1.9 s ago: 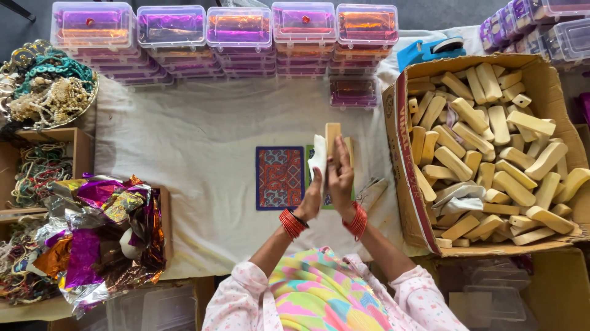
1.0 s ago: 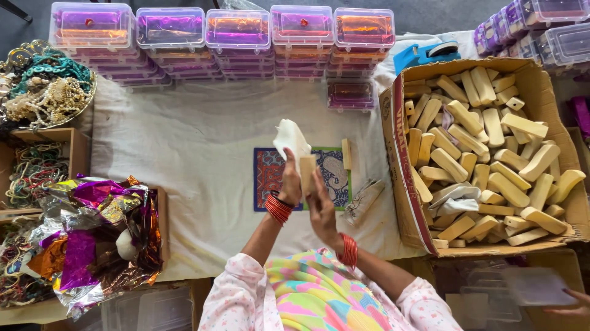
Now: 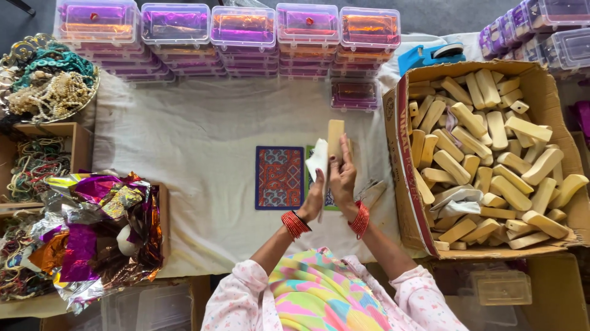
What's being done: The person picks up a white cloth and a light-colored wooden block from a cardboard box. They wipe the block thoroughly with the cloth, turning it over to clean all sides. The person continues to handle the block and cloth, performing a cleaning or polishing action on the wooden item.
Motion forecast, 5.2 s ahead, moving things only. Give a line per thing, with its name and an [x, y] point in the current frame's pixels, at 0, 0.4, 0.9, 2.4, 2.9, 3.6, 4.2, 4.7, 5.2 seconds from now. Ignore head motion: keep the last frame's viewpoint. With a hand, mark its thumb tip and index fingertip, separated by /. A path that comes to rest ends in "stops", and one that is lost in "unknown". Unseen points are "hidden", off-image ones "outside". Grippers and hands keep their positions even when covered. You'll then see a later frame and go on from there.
light wooden block: [336, 141] [316, 166] [307, 185] [328, 149] [313, 176] [325, 157] [331, 153] [311, 174] [307, 178]
white cloth: [318, 161] [300, 147] [292, 143] [310, 161] [296, 143] [310, 155] [313, 158] [297, 144] [291, 146]
left hand: [317, 171]/[327, 161] [296, 156]/[317, 153] [284, 150]/[308, 151] [310, 171]/[323, 162] [291, 158]/[315, 162] [308, 166]/[324, 160] [313, 170]/[328, 164] [290, 156]/[315, 159] [286, 157]/[311, 158]
right hand: [331, 159]/[344, 137] [316, 182]/[325, 161] [309, 200]/[316, 177] [326, 166]/[337, 145] [313, 188]/[323, 168] [326, 172]/[332, 150] [328, 167]/[340, 145] [312, 189]/[320, 166] [308, 197]/[316, 173]

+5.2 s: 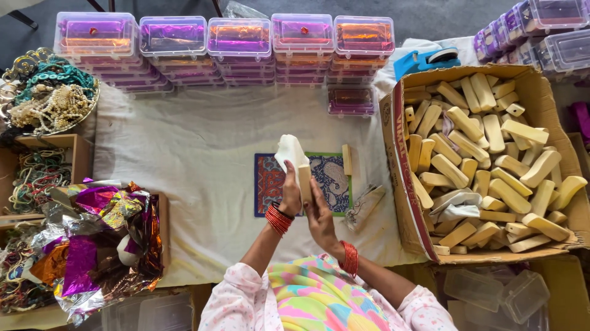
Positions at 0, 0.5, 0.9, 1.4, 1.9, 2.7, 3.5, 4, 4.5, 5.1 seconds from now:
light wooden block: [305, 184] [316, 167] [333, 153] [319, 162] [306, 183] [315, 172] [340, 147] [339, 161] [329, 177] [316, 174]
white cloth: [289, 153] [300, 157] [318, 169] [305, 162] [293, 152] [296, 153] [327, 167] [316, 150] [314, 140] [303, 143]
left hand: [284, 163]/[309, 164] [299, 169]/[317, 164] [315, 180]/[325, 167] [302, 171]/[320, 164] [284, 161]/[306, 158] [291, 165]/[310, 161] [326, 179]/[334, 167] [317, 166]/[328, 162] [308, 155]/[333, 160] [297, 156]/[317, 152]
right hand: [306, 202]/[314, 179] [316, 183]/[326, 163] [331, 166]/[341, 146] [320, 180]/[329, 158] [309, 198]/[314, 177] [312, 194]/[314, 174] [339, 164]/[350, 140] [336, 177]/[346, 153] [327, 192]/[337, 171] [316, 189]/[328, 166]

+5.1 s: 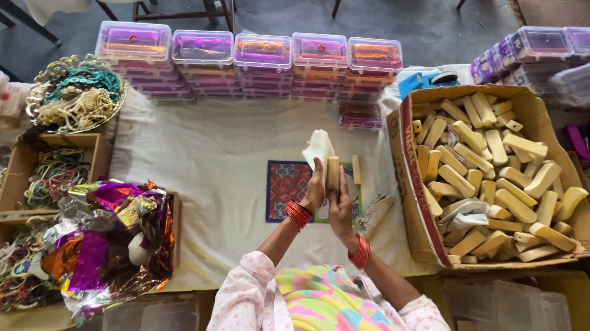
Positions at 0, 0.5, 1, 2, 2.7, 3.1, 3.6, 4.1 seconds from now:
light wooden block: [333, 175] [323, 175] [325, 161] [336, 146] [328, 162] [326, 171] [323, 158] [314, 179]
white cloth: [318, 149] [308, 142] [308, 142] [325, 165] [320, 184] [323, 193] [306, 157] [302, 154]
left hand: [313, 160]/[330, 159] [300, 151]/[322, 154] [302, 154]/[322, 151] [323, 173]/[332, 161] [316, 188]/[328, 184] [320, 200]/[325, 198] [301, 164]/[323, 162] [292, 162]/[310, 158]
right hand: [333, 190]/[344, 167] [320, 187]/[331, 165] [323, 177]/[333, 155] [336, 157]/[342, 136] [333, 173]/[334, 156] [333, 180]/[334, 166] [322, 174]/[321, 156] [316, 195]/[320, 173]

